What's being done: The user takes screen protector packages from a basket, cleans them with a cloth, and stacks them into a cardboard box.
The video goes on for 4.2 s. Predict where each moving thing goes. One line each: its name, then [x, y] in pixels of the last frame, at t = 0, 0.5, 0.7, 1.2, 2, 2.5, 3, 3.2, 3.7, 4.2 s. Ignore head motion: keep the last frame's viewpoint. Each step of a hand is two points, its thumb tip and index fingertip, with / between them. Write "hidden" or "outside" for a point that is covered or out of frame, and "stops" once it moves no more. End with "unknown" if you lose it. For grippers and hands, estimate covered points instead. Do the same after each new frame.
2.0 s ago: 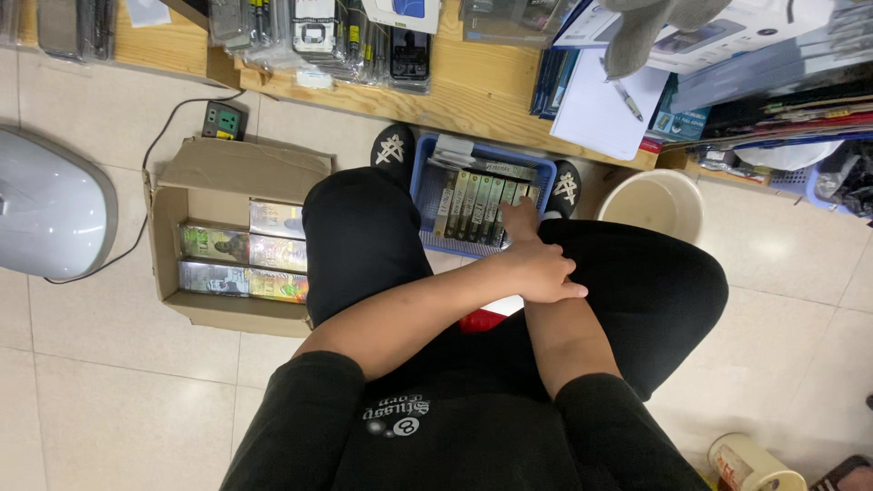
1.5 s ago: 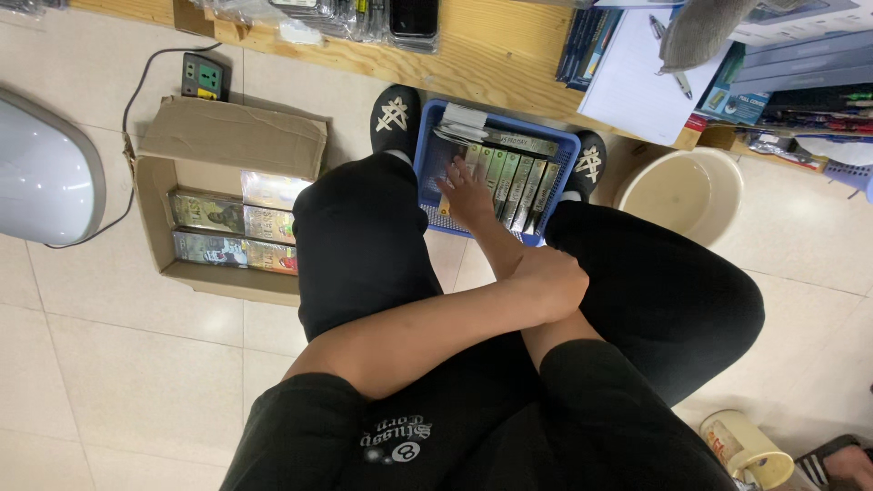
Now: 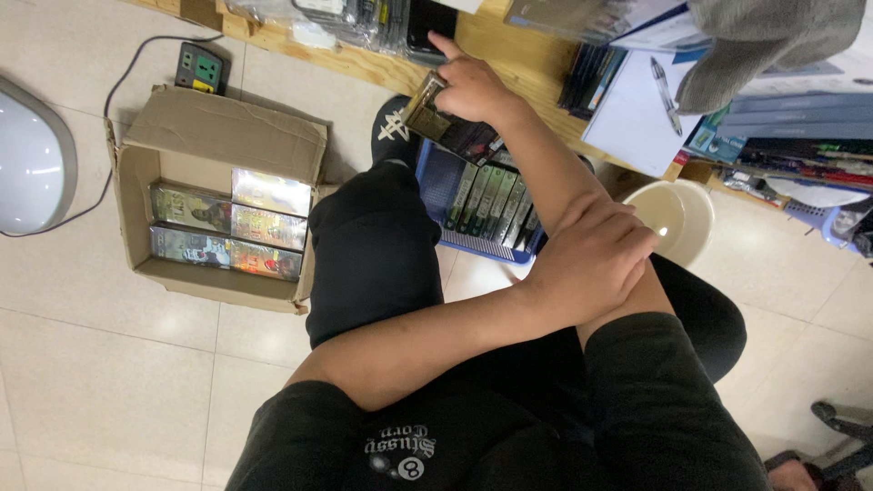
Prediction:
holographic screen protector package: [447, 123] [448, 120] [481, 144] [614, 158] [630, 145] [618, 147] [603, 94] [618, 103] [628, 200] [619, 111]
grey cleaning cloth: [757, 41] [757, 41] [757, 41] [757, 41] [757, 41] outside [634, 234] [669, 243] outside [611, 239]
left hand: [639, 256]/[650, 249] [666, 275]/[654, 268] [706, 330]/[718, 287] [704, 296]/[744, 271] [682, 177]/[705, 129] [638, 142]/[693, 123] [612, 57]/[670, 67] [612, 66]/[693, 91] [688, 196]/[709, 179] [645, 26]/[706, 118]
right hand: [439, 110]/[441, 110] [446, 121]/[445, 120] [485, 152]/[484, 135] [642, 171]/[641, 134] [835, 88]/[779, 63] [859, 109]/[866, 75] [555, 271]/[577, 239] [554, 289]/[608, 211] [804, 209]/[860, 111] [527, 308]/[546, 237]

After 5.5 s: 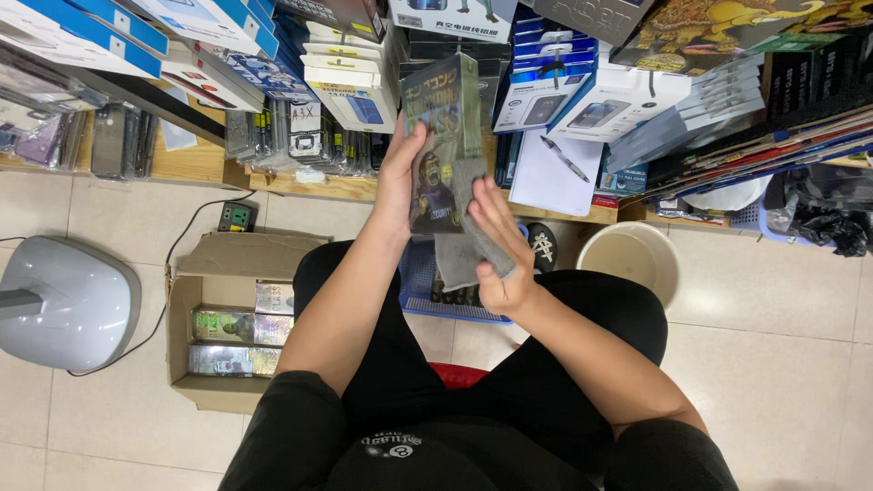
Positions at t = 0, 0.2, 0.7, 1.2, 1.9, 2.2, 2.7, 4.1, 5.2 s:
holographic screen protector package: [442, 147] [463, 166] [477, 179] [447, 147] [489, 193] [443, 136] [483, 144] [472, 209] [455, 148]
grey cleaning cloth: [471, 229] [504, 187] [552, 163] [484, 215] [553, 161] [504, 174] [486, 194] [486, 172] [456, 196]
left hand: [427, 122]/[415, 101] [456, 146]/[443, 113] [469, 157]/[461, 118] [433, 130]/[421, 104] [491, 177]/[469, 121] [413, 121]/[435, 109] [443, 144]/[492, 148] [469, 163]/[466, 122] [459, 152]/[429, 102]
right hand: [487, 275]/[467, 211] [513, 239]/[498, 176] [586, 187]/[574, 166] [494, 258]/[474, 197] [566, 179]/[551, 128] [504, 235]/[487, 175] [445, 262]/[438, 207] [477, 224]/[472, 176] [456, 244]/[447, 199]

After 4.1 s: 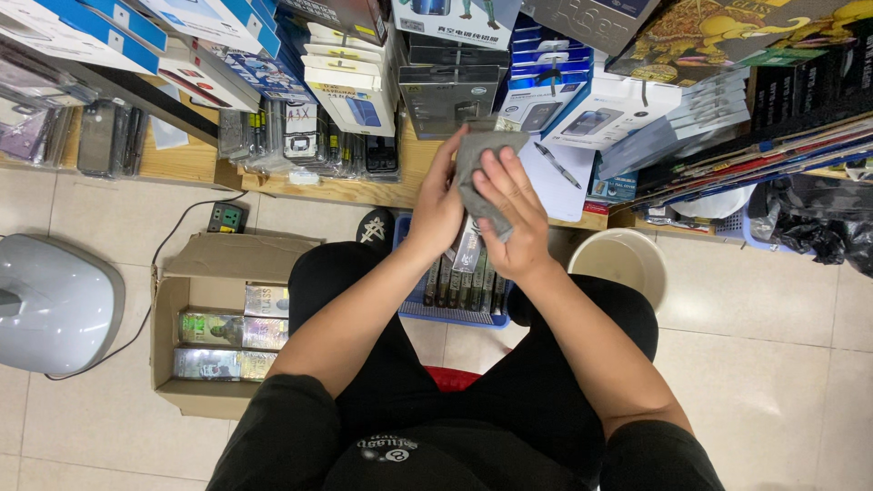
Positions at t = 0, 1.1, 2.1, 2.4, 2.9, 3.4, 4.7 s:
holographic screen protector package: [473, 211] [459, 150] [482, 183] [447, 140] [485, 224] [473, 180] [513, 187]
grey cleaning cloth: [488, 175] [458, 197] [548, 151] [455, 203] [515, 153] [545, 158] [574, 164]
left hand: [472, 166]/[469, 125] [463, 154]/[433, 105] [472, 175]/[486, 171] [398, 117]/[464, 122] [492, 166]/[492, 152] [464, 146]/[478, 147] [523, 238]/[519, 166]
right hand: [479, 226]/[475, 178] [458, 245]/[449, 201] [571, 178]/[557, 170] [428, 276]/[420, 221] [492, 207]/[501, 145] [578, 154]/[547, 137] [598, 157]/[598, 154]

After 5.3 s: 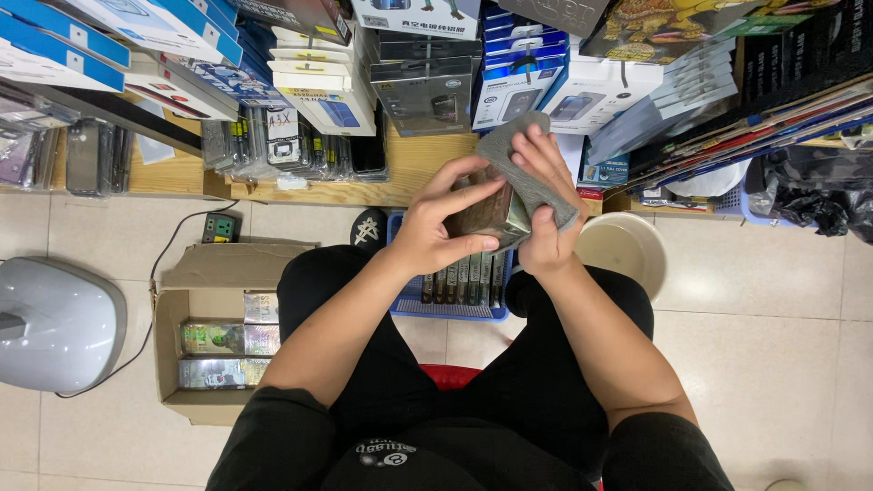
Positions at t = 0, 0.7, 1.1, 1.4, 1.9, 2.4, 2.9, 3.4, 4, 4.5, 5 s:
holographic screen protector package: [491, 209] [498, 201] [481, 177] [462, 172] [454, 154] [461, 181] [433, 145] [468, 186] [439, 172] [443, 177] [470, 218]
grey cleaning cloth: [527, 170] [538, 161] [542, 173] [506, 175] [532, 183] [502, 184] [520, 206] [515, 198] [527, 179] [453, 198] [513, 174]
left hand: [500, 251]/[501, 188] [507, 252]/[507, 192] [495, 221]/[495, 170] [476, 207]/[481, 167] [466, 192]/[461, 146] [479, 218]/[481, 177] [460, 183]/[437, 132] [491, 226]/[482, 167] [413, 136]/[417, 136] [422, 147]/[448, 147] [486, 188]/[501, 167]
right hand: [547, 218]/[513, 160] [565, 182]/[522, 142] [567, 176]/[526, 141] [520, 201]/[495, 147] [576, 139]/[555, 146] [513, 210]/[486, 160] [575, 189]/[555, 174] [550, 190]/[497, 162] [548, 201]/[517, 143] [440, 254]/[428, 194] [533, 155]/[495, 136]

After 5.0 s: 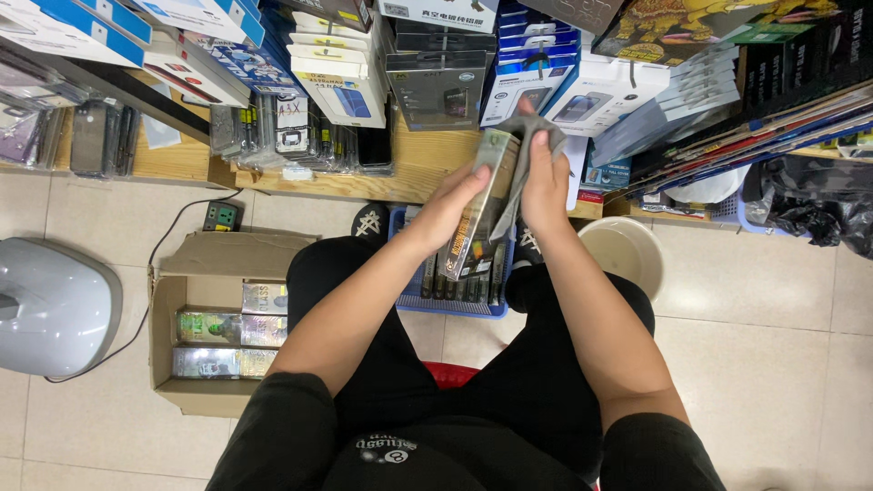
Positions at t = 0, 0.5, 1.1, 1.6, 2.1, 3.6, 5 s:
holographic screen protector package: [482, 205] [398, 138] [396, 143] [387, 133] [390, 131] [403, 129] [428, 121]
grey cleaning cloth: [525, 164] [464, 170] [467, 163] [458, 200] [469, 201] [483, 159] [466, 190]
left hand: [500, 174]/[513, 157] [360, 122]/[406, 106] [340, 130]/[390, 123] [345, 128]/[367, 119] [353, 130]/[383, 103] [362, 109]/[410, 93] [385, 103]/[429, 86]
right hand: [546, 144]/[509, 126] [462, 253]/[450, 180] [462, 206]/[458, 159] [477, 204]/[474, 156] [483, 204]/[473, 169] [478, 196]/[494, 148] [439, 265]/[424, 198]

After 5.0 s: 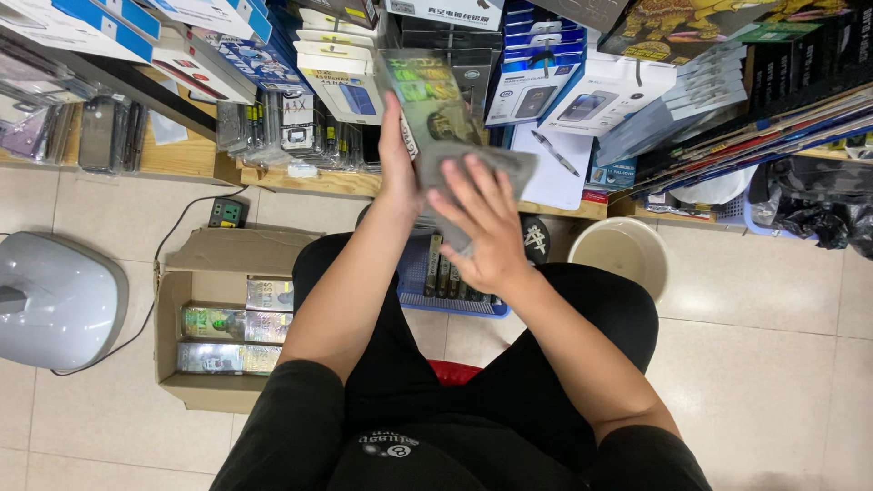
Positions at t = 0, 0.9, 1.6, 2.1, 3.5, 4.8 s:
holographic screen protector package: [434, 120] [495, 212] [457, 138] [493, 208] [481, 188] [479, 186]
grey cleaning cloth: [471, 188] [537, 152] [467, 179] [541, 158] [540, 146] [542, 150]
left hand: [391, 102]/[435, 85] [506, 193]/[531, 177] [437, 127]/[464, 131] [503, 193]/[524, 177] [496, 179]/[486, 133] [476, 156]/[477, 147]
right hand: [443, 263]/[429, 197] [546, 160]/[552, 106] [447, 237]/[437, 182] [541, 163]/[544, 109] [576, 151]/[569, 157] [577, 125]/[580, 150]

